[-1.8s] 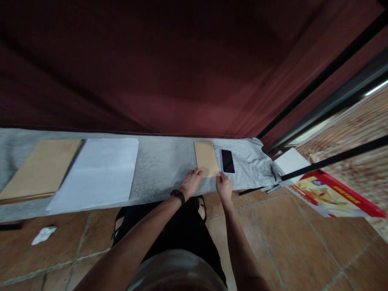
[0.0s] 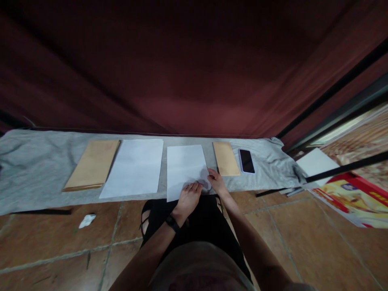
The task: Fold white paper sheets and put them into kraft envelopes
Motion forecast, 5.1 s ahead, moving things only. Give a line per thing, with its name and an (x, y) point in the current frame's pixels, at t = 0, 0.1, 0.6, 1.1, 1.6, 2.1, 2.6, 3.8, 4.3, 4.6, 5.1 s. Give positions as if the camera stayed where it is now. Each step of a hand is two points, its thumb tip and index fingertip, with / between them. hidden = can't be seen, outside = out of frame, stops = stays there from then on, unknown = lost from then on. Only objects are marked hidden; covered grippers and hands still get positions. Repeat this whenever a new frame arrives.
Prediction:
left hand: (198, 192)/(202, 189) (195, 191)/(199, 188) (190, 189)/(196, 183) (197, 189)/(197, 182) (189, 157)/(186, 150) (183, 154)/(179, 148) (186, 152)/(184, 145) (188, 180)/(183, 168) (190, 189)/(189, 176) (189, 191)/(193, 181) (183, 189)/(188, 180)
right hand: (209, 175)/(206, 170) (209, 177)/(206, 171) (210, 175)/(206, 171) (198, 168)/(196, 161) (188, 159)/(187, 152) (198, 151)/(201, 145) (190, 150)/(193, 143) (197, 178)/(199, 168) (203, 183)/(203, 172) (196, 188)/(195, 177) (198, 190)/(196, 179)

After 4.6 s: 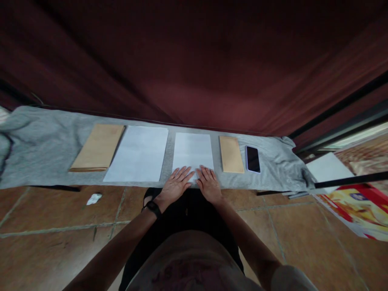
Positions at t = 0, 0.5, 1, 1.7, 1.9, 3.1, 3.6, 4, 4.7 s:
left hand: (190, 184)/(195, 174) (185, 180)/(190, 172) (196, 169)/(196, 159) (197, 159)/(192, 149) (194, 159)/(188, 149) (193, 179)/(193, 166) (191, 180)/(192, 168) (189, 184)/(190, 170) (182, 181)/(188, 176)
right hand: (198, 181)/(197, 170) (199, 183)/(199, 172) (197, 176)/(198, 165) (198, 177)/(199, 166) (198, 177)/(199, 166) (201, 160)/(204, 151) (201, 178)/(202, 167) (205, 182)/(204, 171) (209, 183)/(204, 174)

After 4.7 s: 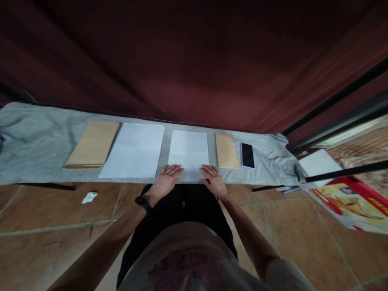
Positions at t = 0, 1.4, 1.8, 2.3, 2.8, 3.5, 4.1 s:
left hand: (178, 178)/(184, 172) (172, 155)/(171, 161) (173, 151)/(171, 154) (172, 148)/(169, 150) (174, 148)/(169, 149) (173, 148)/(169, 149) (189, 155)/(188, 147)
right hand: (204, 179)/(199, 170) (207, 161)/(205, 164) (207, 157)/(207, 160) (206, 154)/(210, 153) (206, 154)/(210, 153) (189, 157)/(192, 149) (192, 155)/(192, 149)

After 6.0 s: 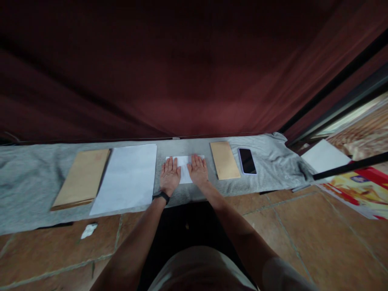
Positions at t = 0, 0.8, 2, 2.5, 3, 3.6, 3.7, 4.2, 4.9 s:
white paper sheet: (185, 170) (186, 170) (185, 162) (192, 166) (189, 170) (187, 175) stops
left hand: (179, 169)/(175, 160) (178, 168)/(173, 159) (177, 166)/(175, 161) (176, 175)/(169, 168) unknown
right hand: (190, 165)/(194, 157) (193, 167)/(198, 157) (179, 180)/(184, 162) (202, 167)/(192, 165) (196, 185)/(191, 189) (191, 180)/(191, 169) (191, 180)/(191, 170) (192, 179)/(191, 170) (191, 173)/(192, 164)

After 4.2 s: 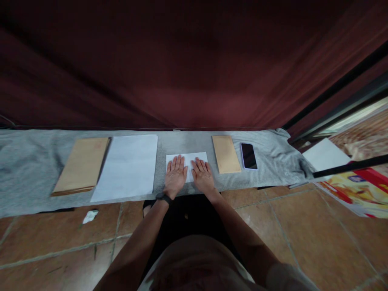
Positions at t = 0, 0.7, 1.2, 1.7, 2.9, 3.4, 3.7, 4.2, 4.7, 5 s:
left hand: (186, 168)/(184, 158) (183, 168)/(180, 158) (186, 167)/(182, 157) (184, 167)/(180, 157) (177, 169)/(172, 159) (193, 177)/(191, 166) (181, 177)/(177, 167) (186, 165)/(183, 156) (178, 169)/(170, 159) (176, 174)/(169, 163)
right hand: (193, 171)/(192, 162) (191, 166)/(193, 156) (196, 167)/(199, 157) (196, 167)/(199, 157) (195, 169)/(198, 158) (196, 170)/(199, 159) (196, 169)/(199, 159) (190, 163)/(190, 155) (197, 164)/(202, 155) (201, 169)/(206, 160)

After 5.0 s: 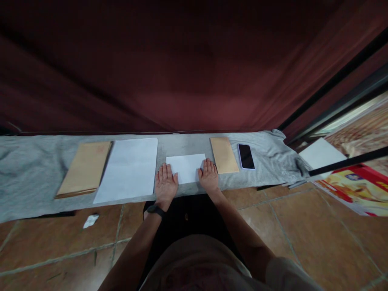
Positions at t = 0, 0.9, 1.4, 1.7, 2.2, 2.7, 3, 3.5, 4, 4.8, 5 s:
white paper sheet: (187, 169) (191, 149) (187, 168) (188, 169) (188, 169) (188, 170) (188, 169) (189, 168) (188, 170) (188, 166) (187, 165)
left hand: (176, 175)/(169, 164) (173, 175)/(167, 163) (168, 177)/(166, 166) (194, 175)/(197, 166) (193, 163)/(196, 155) (192, 166)/(195, 158) (191, 177)/(195, 168) (185, 191)/(190, 182) (177, 190)/(179, 187) (176, 168)/(175, 170) (176, 165)/(174, 167)
right hand: (200, 170)/(205, 161) (207, 152)/(206, 153) (199, 182)/(191, 179) (197, 188)/(190, 182) (196, 189)/(189, 182) (197, 189)/(190, 182) (197, 188)/(190, 182) (197, 188)/(190, 183) (201, 186)/(199, 185) (199, 166)/(202, 169) (199, 164)/(202, 166)

